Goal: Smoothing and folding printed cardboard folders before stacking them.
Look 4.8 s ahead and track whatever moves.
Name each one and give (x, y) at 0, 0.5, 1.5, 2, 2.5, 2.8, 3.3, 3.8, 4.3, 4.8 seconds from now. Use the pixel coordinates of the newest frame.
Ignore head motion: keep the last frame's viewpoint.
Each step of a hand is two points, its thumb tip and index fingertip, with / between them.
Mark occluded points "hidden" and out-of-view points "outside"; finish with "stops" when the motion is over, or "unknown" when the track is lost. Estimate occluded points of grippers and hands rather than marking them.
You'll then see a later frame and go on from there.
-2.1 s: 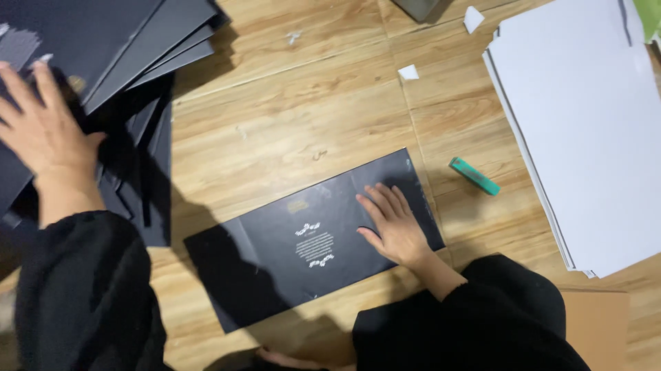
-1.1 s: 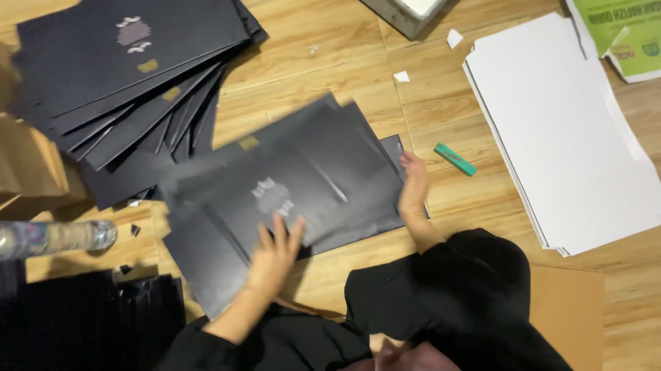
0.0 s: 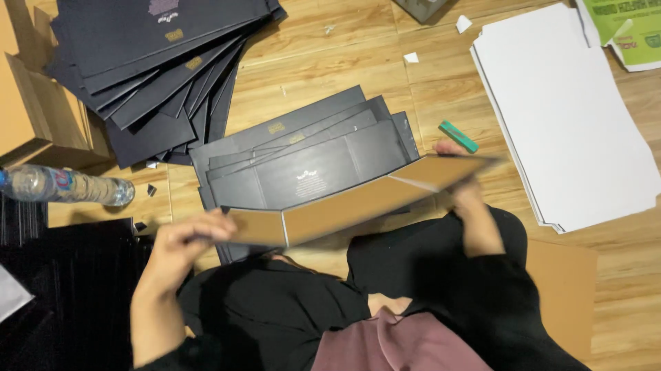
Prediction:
dark printed folder with brown inner panels: (341, 208) (345, 243) (312, 180) (394, 180) (397, 130) (306, 183) (313, 181) (320, 180) (330, 185) hidden
stack of dark printed folders: (305, 165) (305, 165) (305, 165) (305, 165) (305, 165) (305, 165) (272, 102) (269, 109) (239, 107) (233, 262)
left hand: (223, 240)/(228, 235) (229, 276)/(242, 295) (222, 178)/(215, 168) (268, 235)/(263, 231) (261, 212)/(257, 200) (209, 195)/(186, 202) (234, 179)/(219, 187) (240, 178)/(227, 189) (230, 206)/(202, 181) (204, 259)/(189, 234)
right hand: (429, 167)/(445, 149) (441, 196)/(441, 191) (399, 165)/(406, 150) (496, 150)/(504, 138) (561, 13)/(558, 1) (399, 145)/(414, 138) (389, 128)/(414, 136) (388, 126)/(418, 134) (426, 142)/(439, 128) (416, 192)/(426, 155)

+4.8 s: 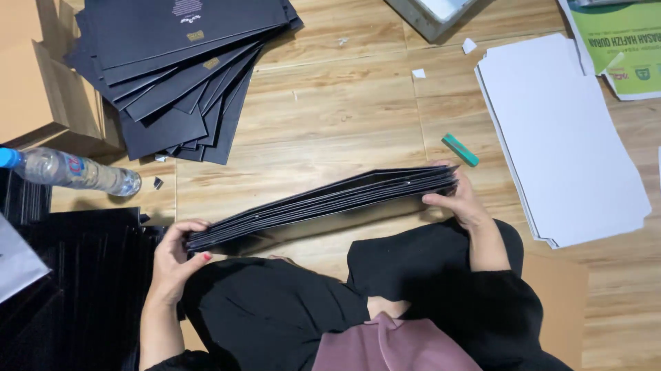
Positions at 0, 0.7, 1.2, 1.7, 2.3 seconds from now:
stack of dark printed folders: (325, 209) (342, 191) (364, 151) (374, 139) (362, 117)
left hand: (216, 252)/(202, 226) (287, 258)/(280, 216) (313, 218)/(310, 204) (323, 193)/(314, 198) (321, 195)/(310, 198)
right hand: (423, 200)/(434, 165) (423, 211)/(427, 172) (418, 213)/(423, 191) (419, 220)/(427, 208) (408, 183)/(409, 179)

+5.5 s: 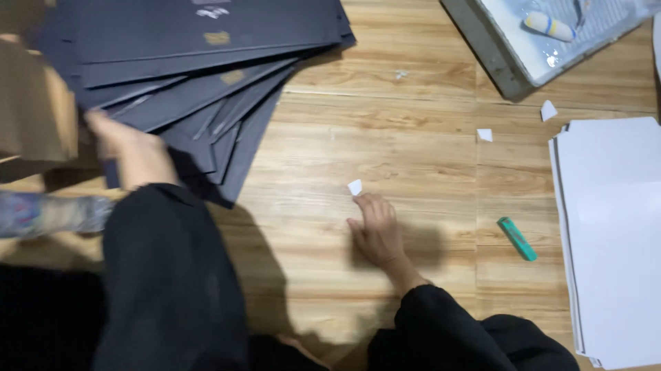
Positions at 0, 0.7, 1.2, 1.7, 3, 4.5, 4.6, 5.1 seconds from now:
stack of dark printed folders: (201, 46) (207, 51) (216, 65) (249, 192) (339, 217) (377, 315) (380, 317) (391, 346)
small white paper scrap: (355, 188) (352, 184) (354, 187) hidden hidden (610, 270) (518, 252) (479, 298)
left hand: (125, 141)/(111, 135) (114, 48)/(106, 61) (160, 100)/(135, 126) (189, 244)/(156, 253) (245, 225)/(205, 225) (316, 344)/(303, 288) (319, 334)/(306, 285) outside/(316, 347)
right hand: (349, 220)/(354, 199) (347, 217)/(352, 196) (351, 218)/(356, 198) (409, 178)/(418, 183) (427, 185)/(446, 182) (488, 334)/(581, 279) (463, 342)/(510, 277) (466, 368)/(482, 317)

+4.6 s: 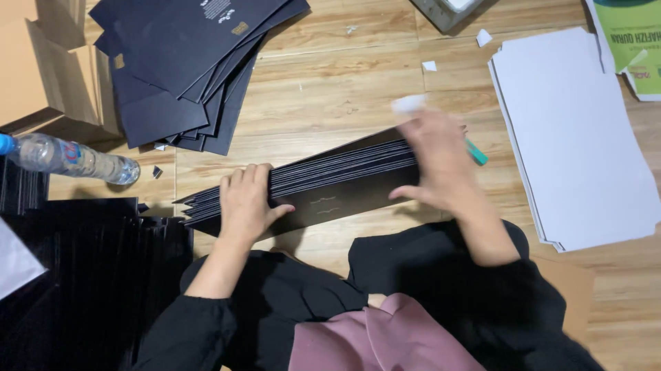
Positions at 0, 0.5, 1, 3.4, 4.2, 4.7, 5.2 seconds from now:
stack of dark printed folders: (325, 183) (333, 200) (327, 197) outside hidden hidden hidden
stack of dark printed folders: (205, 36) (205, 36) (205, 36) (205, 36) (205, 36) (205, 36) (211, 21)
small white paper scrap: (409, 104) (390, 148) (420, 124) hidden hidden (314, 107) (316, 102)
left hand: (288, 214)/(270, 170) (285, 237)/(275, 200) (250, 240)/(236, 200) unknown
right hand: (393, 196)/(403, 120) (392, 208)/(393, 161) (416, 199)/(416, 147) outside (256, 147)/(263, 137) (311, 142)/(315, 118) (315, 128)/(317, 110)

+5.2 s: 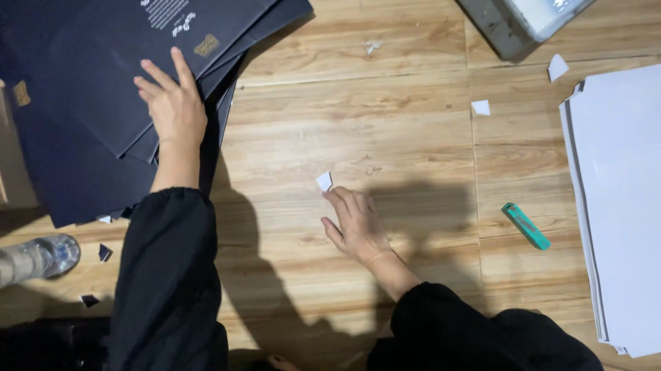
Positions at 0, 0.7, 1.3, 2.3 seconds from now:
stack of dark printed folders: (160, 52) (291, 191) (341, 231) (405, 244)
small white paper scrap: (324, 181) (498, 181) (501, 194) hidden
left hand: (188, 99)/(173, 53) (285, 273)/(297, 245) (230, 233)/(185, 219) (276, 286)/(257, 265)
right hand: (323, 220)/(326, 194) (477, 193)/(486, 182) (442, 236)/(494, 205) (523, 239)/(583, 217)

